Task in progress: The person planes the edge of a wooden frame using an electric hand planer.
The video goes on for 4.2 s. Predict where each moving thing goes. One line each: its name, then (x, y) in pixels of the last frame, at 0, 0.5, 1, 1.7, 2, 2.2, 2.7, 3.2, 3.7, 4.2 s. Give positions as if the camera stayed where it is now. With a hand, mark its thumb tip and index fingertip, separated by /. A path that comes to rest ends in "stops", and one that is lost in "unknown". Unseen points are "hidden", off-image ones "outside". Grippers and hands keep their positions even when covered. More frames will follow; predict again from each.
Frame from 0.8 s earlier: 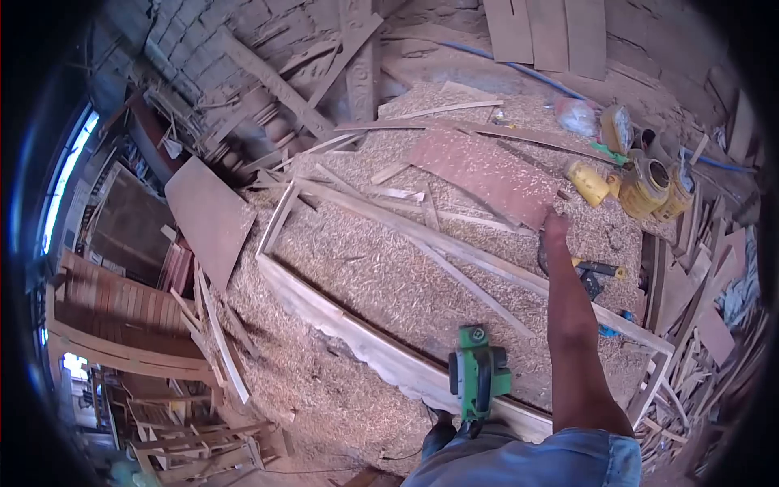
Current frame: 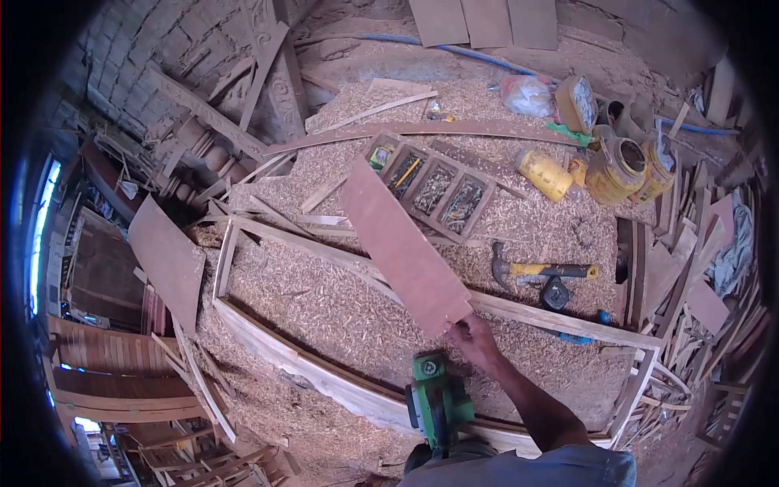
pinkish rectangular plywood sheet: (404, 247) (358, 316) stops
wooden compartment tray of nails: (425, 186) (425, 186) (420, 185) (461, 245) stops
left hand: (372, 447)/(375, 452) (375, 450)/(379, 454) (368, 457)/(372, 460) (359, 466)/(361, 468) (368, 471)/(372, 474) (370, 477)/(375, 479) (379, 484)/(384, 485) outside stops
right hand: (448, 328)/(446, 318) (433, 309)/(433, 303) (450, 237)/(450, 228) (525, 264)/(528, 255) (515, 258)/(517, 249) (482, 244)/(482, 235) (461, 231)/(448, 223) (458, 215)/(452, 216) (452, 215)/(449, 216) (458, 214)/(457, 207)

